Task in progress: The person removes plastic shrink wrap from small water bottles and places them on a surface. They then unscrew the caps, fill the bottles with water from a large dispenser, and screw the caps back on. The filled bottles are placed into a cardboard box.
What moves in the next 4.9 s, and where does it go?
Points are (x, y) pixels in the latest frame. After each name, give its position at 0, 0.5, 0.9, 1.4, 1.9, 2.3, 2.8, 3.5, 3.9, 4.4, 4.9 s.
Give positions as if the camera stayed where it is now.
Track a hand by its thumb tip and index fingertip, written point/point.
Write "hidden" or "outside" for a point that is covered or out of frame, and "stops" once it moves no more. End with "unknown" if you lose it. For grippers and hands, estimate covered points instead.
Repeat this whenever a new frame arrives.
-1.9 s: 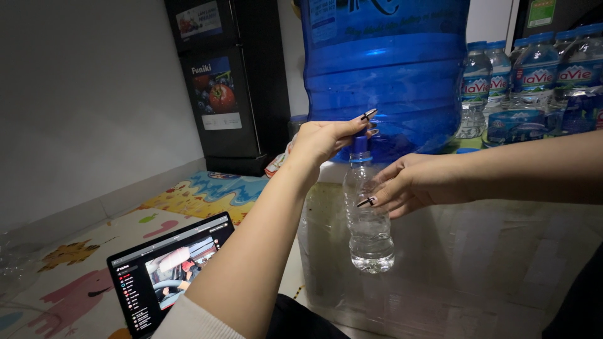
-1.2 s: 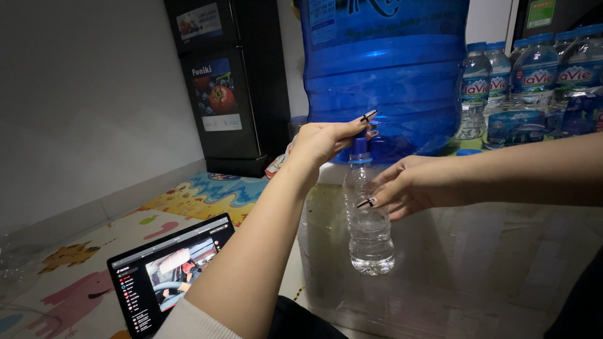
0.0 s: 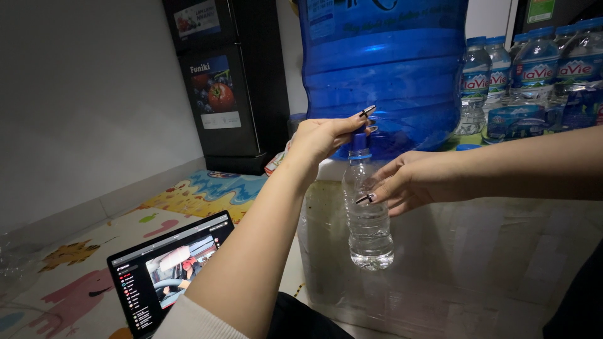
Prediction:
right hand: (367, 201)/(364, 192) (366, 201)/(362, 193) (365, 202)/(362, 193) (363, 203)/(362, 191) (365, 203)/(362, 190) (366, 203)/(365, 188) (357, 204)/(368, 182) (352, 206)/(371, 178) (356, 207)/(372, 177) (359, 206)/(361, 187) (354, 205)/(364, 186)

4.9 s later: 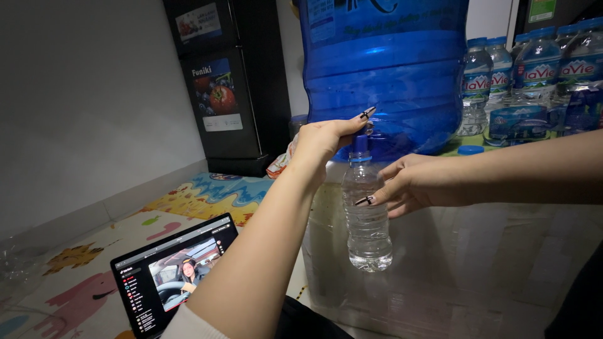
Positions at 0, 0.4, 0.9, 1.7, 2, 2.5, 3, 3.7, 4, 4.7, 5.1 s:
clear plastic water bottle: (366, 215) (365, 215) (365, 216) (423, 229) (503, 220) (556, 204) (523, 196) (503, 176) (504, 176) (505, 179) (505, 180)
blue bottle cap: (470, 150) (470, 150) (470, 150) (470, 150) (478, 148) (489, 144) (520, 103) (503, 92) stops
left hand: (375, 117)/(362, 120) (373, 115)/(361, 121) (373, 118)/(360, 122) (399, 94)/(400, 86) (488, 122)/(499, 116) (481, 153)/(488, 141) (525, 117)/(512, 93) (501, 96)/(488, 85) (518, 92)/(493, 91) (509, 75)/(489, 95) (472, 64)/(482, 90)
right hand: (355, 207)/(365, 188) (363, 207)/(361, 193) (362, 206)/(359, 194) (417, 225)/(411, 212) (483, 219)/(484, 207) (533, 202)/(545, 172) (503, 195)/(508, 164) (484, 170)/(484, 149) (480, 170)/(478, 149) (486, 162)/(474, 146) (491, 166)/(478, 157)

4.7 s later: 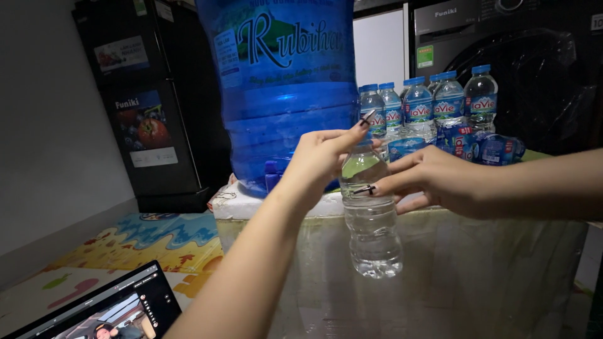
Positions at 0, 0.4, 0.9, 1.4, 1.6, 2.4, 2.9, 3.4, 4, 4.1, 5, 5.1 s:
clear plastic water bottle: (370, 210) (371, 211) (373, 209) (379, 217) (399, 205) (449, 121) (381, 133) (378, 128) stops
blue bottle cap: (360, 142) (359, 143) (367, 143) (381, 150) (394, 141) (456, 55) (381, 80) (374, 80) stops
blue plastic bottle label: hidden hidden hidden hidden hidden (367, 173) (332, 185) (345, 170) (340, 175) (340, 176) (365, 196) (367, 196)
left hand: (368, 126)/(366, 137) (343, 117)/(363, 132) (366, 135)/(364, 145) (377, 135)/(391, 151) (366, 124)/(388, 127) (349, 159)/(359, 145) (308, 174)/(315, 157) (323, 172)/(327, 160) (316, 169)/(320, 160) (315, 171)/(321, 161) (346, 189)/(343, 185) (346, 187)/(341, 186)
right hand: (363, 194)/(361, 179) (368, 197)/(365, 187) (366, 203)/(378, 179) (384, 210)/(376, 192) (406, 194)/(400, 177) (449, 107)/(445, 106) (379, 122)/(397, 112) (394, 111)/(410, 84) (378, 171)/(356, 160) (376, 171)/(359, 165) (383, 169)/(370, 174) (383, 170)/(372, 177)

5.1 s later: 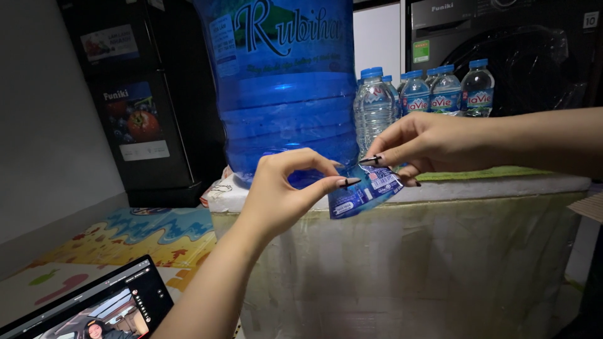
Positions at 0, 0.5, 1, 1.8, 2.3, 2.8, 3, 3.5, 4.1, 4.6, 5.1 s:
clear plastic water bottle: (376, 121) (376, 121) (376, 121) (376, 121) (376, 121) (376, 121) (376, 121) (381, 122) (383, 137) (370, 173) (373, 180)
blue bottle cap: (371, 73) (371, 73) (371, 73) (371, 73) (371, 73) (371, 73) (371, 73) (372, 74) (369, 83) (353, 114) (348, 118)
blue plastic bottle label: (365, 190) (365, 190) (360, 175) (378, 180) (368, 160) (463, 76) (483, 81) (474, 119) (443, 133) (416, 134) (399, 143)
left hand: (344, 181)/(338, 180) (343, 178)/(337, 180) (330, 148)/(334, 165) (352, 169)/(341, 179) (322, 145)/(322, 144) (348, 162)/(350, 140) (395, 146)/(357, 143) (397, 148)/(360, 141) (388, 164)/(361, 149) (361, 185)/(373, 161) (347, 160)/(377, 155)
right hand: (381, 165)/(369, 171) (382, 161)/(375, 172) (384, 145)/(364, 153) (373, 151)/(375, 167) (380, 130)/(372, 139) (491, 38)/(479, 41) (498, 44)/(491, 48) (474, 75)/(457, 70) (440, 101)/(425, 102) (410, 106)/(403, 105) (397, 118)/(390, 111)

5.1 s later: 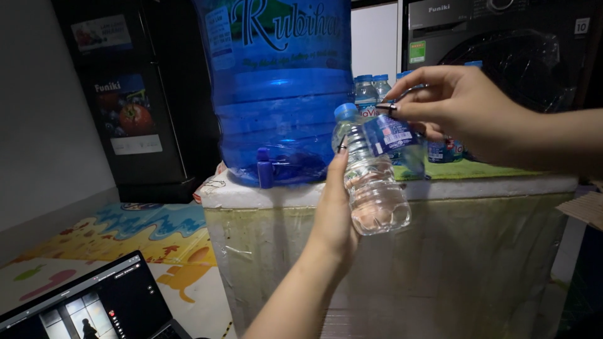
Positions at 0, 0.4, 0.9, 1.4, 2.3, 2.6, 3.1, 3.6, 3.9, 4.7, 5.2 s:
clear plastic water bottle: (370, 171) (375, 168) (376, 167) (373, 162) (376, 159) (385, 158) (380, 174) (384, 176) (387, 170) (394, 187) (397, 190)
blue bottle cap: (346, 112) (349, 105) (348, 104) (346, 100) (352, 95) (366, 92) (370, 111) (367, 110) (374, 107) (362, 117) (360, 119)
blue plastic bottle label: (396, 137) (386, 142) (383, 142) (372, 136) (373, 139) (384, 140) (385, 157) (385, 157) (380, 159) (372, 174) (373, 177)
left hand: (344, 153)/(373, 149) (347, 146)/(354, 147) (357, 146)/(358, 144) (349, 140)/(368, 143) (355, 137)/(376, 139) (364, 137)/(386, 140) (358, 155)/(375, 152) (352, 152)/(347, 143) (320, 169)/(313, 142) (322, 195)/(333, 167) (333, 182)/(332, 182)
right hand: (395, 112)/(388, 106) (390, 120)/(384, 112) (388, 122)/(382, 113) (391, 129)/(388, 119) (402, 136)/(389, 143) (402, 144)/(381, 150) (398, 162)/(378, 174) (403, 160)/(385, 166) (411, 151)/(400, 155) (414, 164)/(390, 174) (417, 167)/(404, 169)

